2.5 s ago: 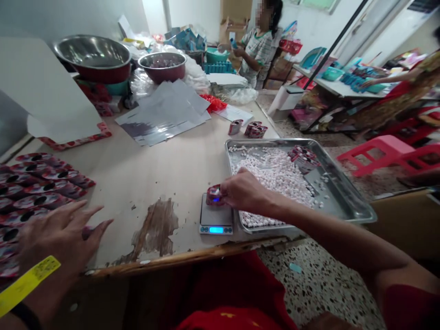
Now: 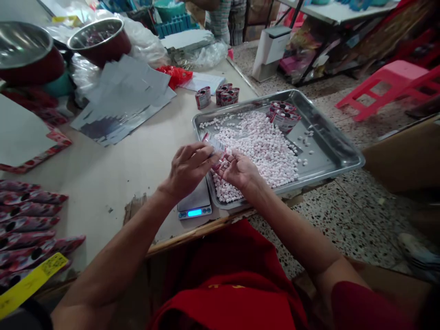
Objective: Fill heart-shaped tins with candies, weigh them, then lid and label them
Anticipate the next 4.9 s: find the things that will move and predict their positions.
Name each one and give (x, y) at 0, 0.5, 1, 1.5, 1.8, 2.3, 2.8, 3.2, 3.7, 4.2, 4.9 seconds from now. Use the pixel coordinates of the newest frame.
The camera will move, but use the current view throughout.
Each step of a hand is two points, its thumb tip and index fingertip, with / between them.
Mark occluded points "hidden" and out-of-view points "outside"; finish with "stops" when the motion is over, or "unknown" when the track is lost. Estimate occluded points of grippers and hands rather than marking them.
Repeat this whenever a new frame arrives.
red patterned oval candy tin: (214, 148) (183, 180) (188, 187) (188, 187) (188, 187) (188, 187) (188, 187) (184, 188) (169, 197) (169, 197) (176, 194)
left hand: (210, 161)/(220, 159) (184, 185)/(178, 176) (119, 196)/(111, 190) (113, 198)/(107, 194) (151, 179)/(149, 174) (188, 175)/(192, 172) (171, 168)/(173, 167) (176, 183)/(178, 180) (126, 199)/(126, 194) (136, 198)/(132, 189) (154, 202)/(148, 188)
right hand: (229, 150)/(223, 147) (228, 157)/(228, 149) (233, 154)/(235, 152) (224, 154)/(222, 153) (205, 154)/(207, 153) (216, 153)/(219, 153) (177, 179)/(178, 185) (192, 165)/(187, 161) (177, 190)/(179, 184) (230, 156)/(229, 148) (171, 200)/(178, 190)

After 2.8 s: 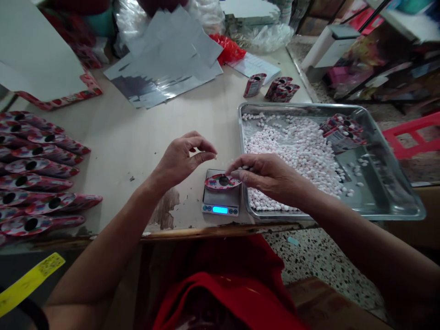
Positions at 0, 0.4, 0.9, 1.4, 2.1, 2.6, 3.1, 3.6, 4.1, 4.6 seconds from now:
red patterned oval candy tin: (223, 182) (224, 184) (219, 194) (219, 194) (219, 189) (220, 187) (224, 184) stops
left hand: (216, 157)/(217, 156) (219, 175)/(222, 174) (169, 179)/(170, 173) (180, 182)/(177, 170) (192, 190)/(189, 172) (204, 189)/(201, 169) (203, 187)/(200, 170) (212, 191)/(210, 171) (204, 188)/(204, 167) (187, 184)/(190, 171)
right hand: (231, 176)/(226, 180) (248, 163)/(240, 156) (222, 186)/(226, 180) (282, 164)/(285, 155) (217, 196)/(223, 186) (214, 192)/(225, 182) (279, 152)/(285, 142) (242, 169)/(240, 167) (240, 158)/(237, 154) (226, 163)/(233, 166)

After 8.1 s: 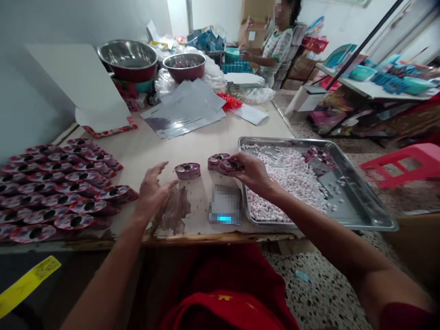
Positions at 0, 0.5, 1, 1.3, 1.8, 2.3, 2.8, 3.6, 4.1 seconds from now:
red patterned oval candy tin: (188, 171) (188, 171) (188, 171) (188, 171) (188, 171) (188, 171) (204, 175) (230, 195) (230, 195)
red patterned oval candy tin: (232, 167) (229, 195) (229, 195) (229, 195) (228, 195) (133, 164) (133, 176) (134, 209) (134, 209)
left hand: (177, 180)/(169, 164) (174, 193)/(169, 183) (200, 199)/(197, 184) (215, 202)/(210, 180) (228, 203)/(224, 184) (136, 170)/(128, 159) (139, 188)/(139, 177) (199, 195)/(202, 179) (219, 202)/(214, 179)
right hand: (225, 175)/(227, 164) (262, 201)/(259, 180) (266, 190)/(268, 188) (263, 185)/(263, 183) (253, 185)/(254, 183) (203, 166)/(204, 171) (215, 179)/(210, 177) (271, 188)/(268, 178) (246, 187)/(245, 183)

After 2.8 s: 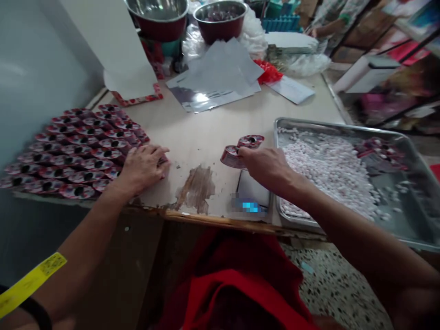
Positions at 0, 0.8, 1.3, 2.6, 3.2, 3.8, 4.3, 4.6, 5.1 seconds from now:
red patterned oval candy tin: (234, 157) (264, 183) (264, 183) (311, 164) (300, 165) (284, 167) (264, 186) stops
red patterned oval candy tin: (148, 153) (123, 186) stops
left hand: (166, 162)/(166, 151) (229, 178)/(236, 161) (249, 189)/(247, 163) (294, 167)/(310, 164) (286, 169)/(302, 166) (278, 169)/(279, 159) (261, 192)/(252, 169) (236, 172)/(230, 160) (251, 185)/(245, 166)
right hand: (246, 162)/(240, 160) (312, 182)/(311, 170) (290, 177)/(287, 173) (311, 183)/(310, 167) (306, 180)/(308, 169) (297, 177)/(292, 170) (304, 184)/(301, 176) (314, 180)/(310, 172) (251, 150)/(244, 135)

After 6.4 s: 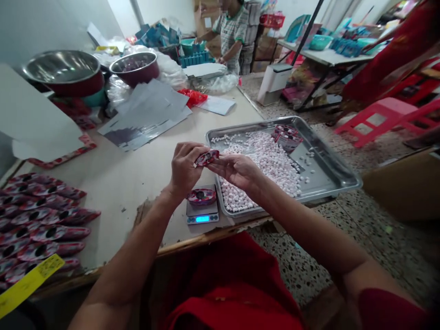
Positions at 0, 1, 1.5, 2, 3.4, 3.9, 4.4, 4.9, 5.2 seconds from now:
red patterned oval candy tin: (207, 159) (191, 152) (133, 165) (74, 206) hidden hidden (77, 194) stops
red patterned oval candy tin: (288, 141) (288, 141) (288, 141) (288, 141) (286, 139) (283, 136) (225, 170) (195, 195) (195, 195)
left hand: (206, 157)/(211, 150) (201, 158)/(193, 150) (144, 169)/(139, 155) (101, 204)/(87, 191) unknown
right hand: (216, 159)/(213, 151) (198, 140)/(200, 139) (232, 160)/(234, 160) (222, 174)/(223, 174) (277, 136)/(289, 126) (284, 143)/(288, 134) (231, 174)/(233, 163) (237, 180)/(237, 165) (248, 186)/(246, 185)

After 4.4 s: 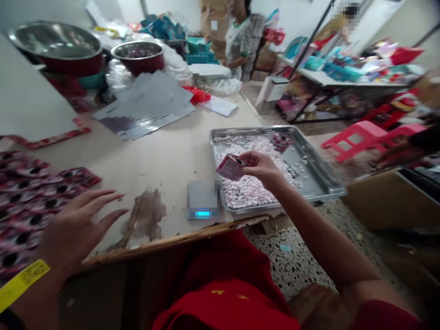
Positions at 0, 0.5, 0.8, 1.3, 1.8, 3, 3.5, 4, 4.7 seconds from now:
red patterned oval candy tin: (230, 167) (199, 189) (199, 189) (199, 189) (203, 186) (140, 153) (67, 164) (71, 167) (71, 167)
red patterned oval candy tin: (280, 142) (280, 142) (280, 142) (280, 142) (280, 142) hidden (244, 151) (201, 190) (200, 187)
left hand: (122, 205)/(124, 196) (143, 214)/(144, 206) (158, 199)/(159, 188) (183, 201)/(175, 178) (203, 189)/(204, 178) (145, 156)/(136, 145) (79, 162)/(79, 160) (101, 192)/(96, 175) (173, 192)/(171, 182)
right hand: (236, 171)/(238, 160) (240, 177)/(240, 164) (247, 185)/(245, 184) (240, 180)/(242, 179) (229, 170)/(231, 167) unknown

